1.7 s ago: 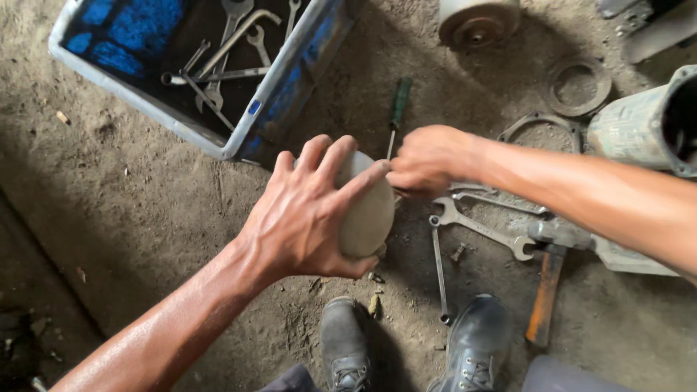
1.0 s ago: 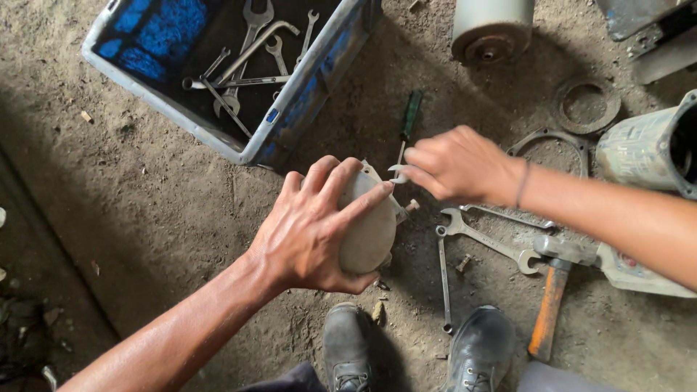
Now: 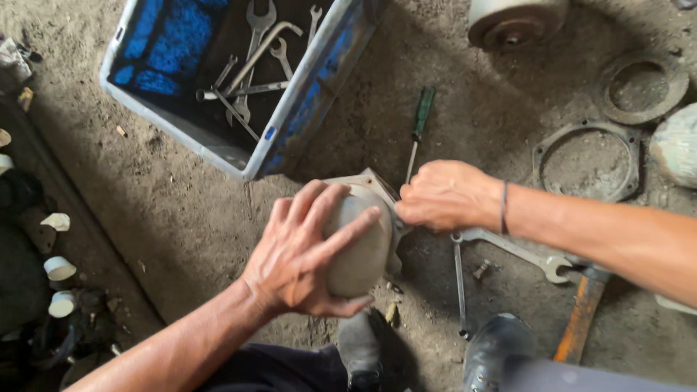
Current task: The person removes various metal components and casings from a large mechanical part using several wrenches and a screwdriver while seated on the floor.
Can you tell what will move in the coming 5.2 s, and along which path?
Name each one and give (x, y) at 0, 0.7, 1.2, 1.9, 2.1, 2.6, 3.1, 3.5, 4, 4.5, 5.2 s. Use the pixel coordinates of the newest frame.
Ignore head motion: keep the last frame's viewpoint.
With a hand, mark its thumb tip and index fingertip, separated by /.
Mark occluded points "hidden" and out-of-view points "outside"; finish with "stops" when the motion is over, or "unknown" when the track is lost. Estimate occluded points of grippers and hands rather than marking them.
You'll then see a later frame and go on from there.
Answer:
domed metal casing with hexagonal flange: (355, 237) (354, 237) (350, 234) (351, 230) (348, 230) (351, 233) (349, 198) (339, 188) (343, 198) (352, 199) (351, 200)
open-ended steel wrench: (403, 222) (412, 250) (407, 252) (398, 224) (404, 196) (388, 185) (408, 193) (417, 224) (421, 244) (416, 222) (426, 244)
left hand: (361, 304)/(380, 209) (357, 302)/(377, 207) (357, 302)/(374, 207) (357, 299)/(373, 206) (355, 300)/(369, 204) (356, 297)/(371, 204) (369, 223)/(348, 163) (363, 240)/(346, 178) (378, 236)/(358, 165) stops
right hand: (420, 216)/(427, 209) (403, 242)/(408, 251) (402, 242)/(404, 250) (411, 221)/(415, 210) (396, 218)/(407, 205) (391, 195)/(408, 183) (410, 182)/(428, 200) (421, 224)/(423, 240) (420, 239)/(427, 250) (425, 230)/(425, 223) (420, 239)/(422, 250)

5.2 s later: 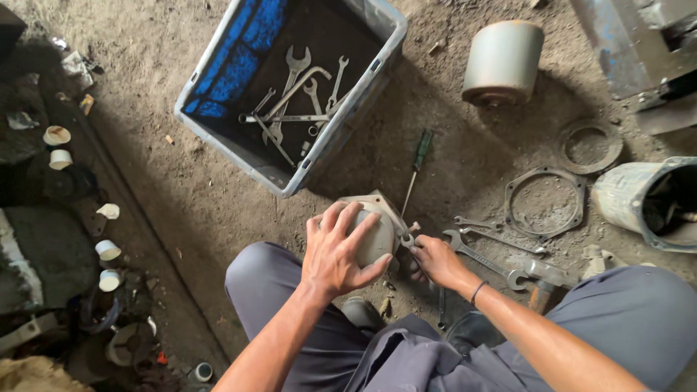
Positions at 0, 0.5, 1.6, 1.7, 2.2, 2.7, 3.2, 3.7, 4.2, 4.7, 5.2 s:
open-ended steel wrench: (416, 253) (411, 251) (410, 220) (412, 240) (408, 234) (402, 179) (415, 252) (406, 264) (410, 238) (422, 246) (397, 195)
right hand: (412, 249)/(413, 256) (407, 249)/(410, 256) (411, 217)/(418, 217) (412, 239)/(416, 243) (415, 236)/(415, 235) (396, 218)/(406, 219) (414, 247)/(413, 252) (405, 247)/(403, 254) (411, 238)/(412, 235) (433, 254)/(433, 257) (387, 181)/(397, 185)

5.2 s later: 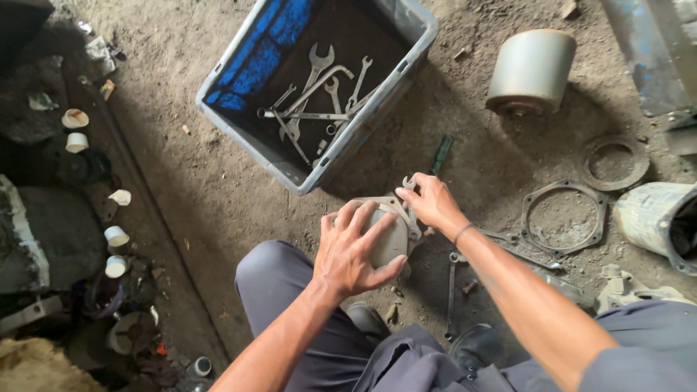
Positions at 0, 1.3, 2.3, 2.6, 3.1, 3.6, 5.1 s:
open-ended steel wrench: (411, 205) (443, 245) (449, 227) (448, 237) (430, 204) (456, 223) (413, 196)
right hand: (401, 190)/(410, 194) (462, 249)/(453, 252) (470, 217)/(463, 222) (470, 238)/(463, 239) (433, 182)/(430, 182) (480, 208)/(473, 213) (407, 168)/(403, 170)

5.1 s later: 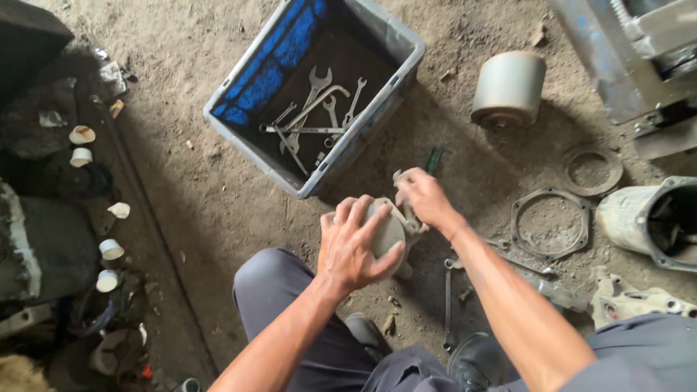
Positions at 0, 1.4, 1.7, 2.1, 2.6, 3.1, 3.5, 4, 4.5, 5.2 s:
open-ended steel wrench: (406, 201) (418, 198) (442, 224) (441, 240) (402, 193) (449, 224) (439, 241) (435, 174) (447, 234) (451, 210)
right hand: (400, 176)/(396, 178) (421, 175)/(419, 175) (466, 209)/(462, 212) (460, 241)/(456, 240) (401, 182)/(399, 183) (470, 215)/(464, 217) (461, 245)/(458, 240) (448, 154)/(444, 155) (470, 235)/(467, 236) (475, 190)/(472, 191)

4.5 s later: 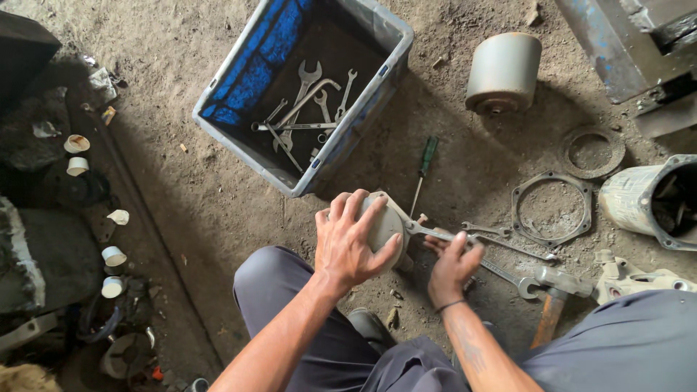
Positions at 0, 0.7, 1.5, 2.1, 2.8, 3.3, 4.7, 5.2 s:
domed metal casing with hexagonal flange: (382, 229) (383, 232) (383, 233) (382, 241) (383, 249) (380, 239) (385, 234) (384, 231)
open-ended steel wrench: (440, 235) (443, 211) (430, 205) (456, 221) (453, 224) (441, 245) (464, 218) (461, 207)
left hand: (397, 242)/(383, 198) (397, 241)/(383, 197) (396, 242)/(382, 199) (398, 245)/(384, 201) (418, 284)/(397, 189) (408, 273)/(401, 192) (414, 272)/(406, 188) (412, 269)/(403, 188)
right hand: (463, 235)/(460, 237) (465, 189)/(463, 191) (436, 182)/(436, 181) (461, 188)/(458, 188) (440, 231)/(447, 231) (423, 258)/(431, 251) (456, 219)/(456, 210) (446, 213)/(444, 207)

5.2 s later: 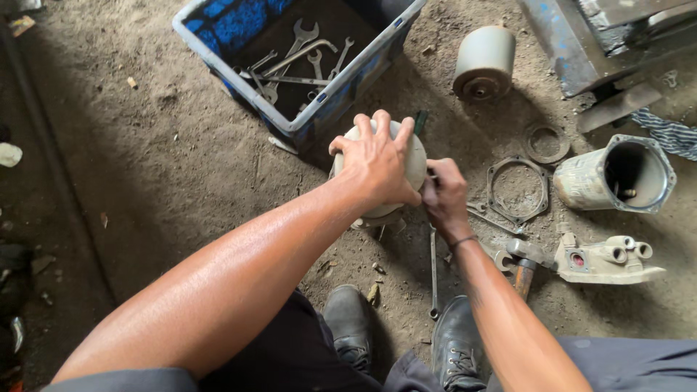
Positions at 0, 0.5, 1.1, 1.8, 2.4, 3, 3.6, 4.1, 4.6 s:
domed metal casing with hexagonal flange: (383, 169) (383, 169) (387, 168) (394, 168) (384, 152) (379, 167) stops
open-ended steel wrench: (431, 177) (449, 221) stops
left hand: (412, 206)/(406, 122) (415, 202)/(403, 120) (419, 199)/(405, 118) (435, 180)/(407, 97) (359, 122)/(363, 118) (367, 205)/(410, 88) (419, 177)/(373, 117) (424, 162)/(363, 116) (420, 160)/(360, 116)
right hand: (427, 170)/(425, 165) (360, 230)/(370, 225) (358, 217)/(367, 217) (465, 153)/(454, 158) (412, 172)/(412, 119) (415, 168)/(405, 134) (396, 238)/(407, 237) (368, 222)/(377, 221) (400, 235)/(398, 245)

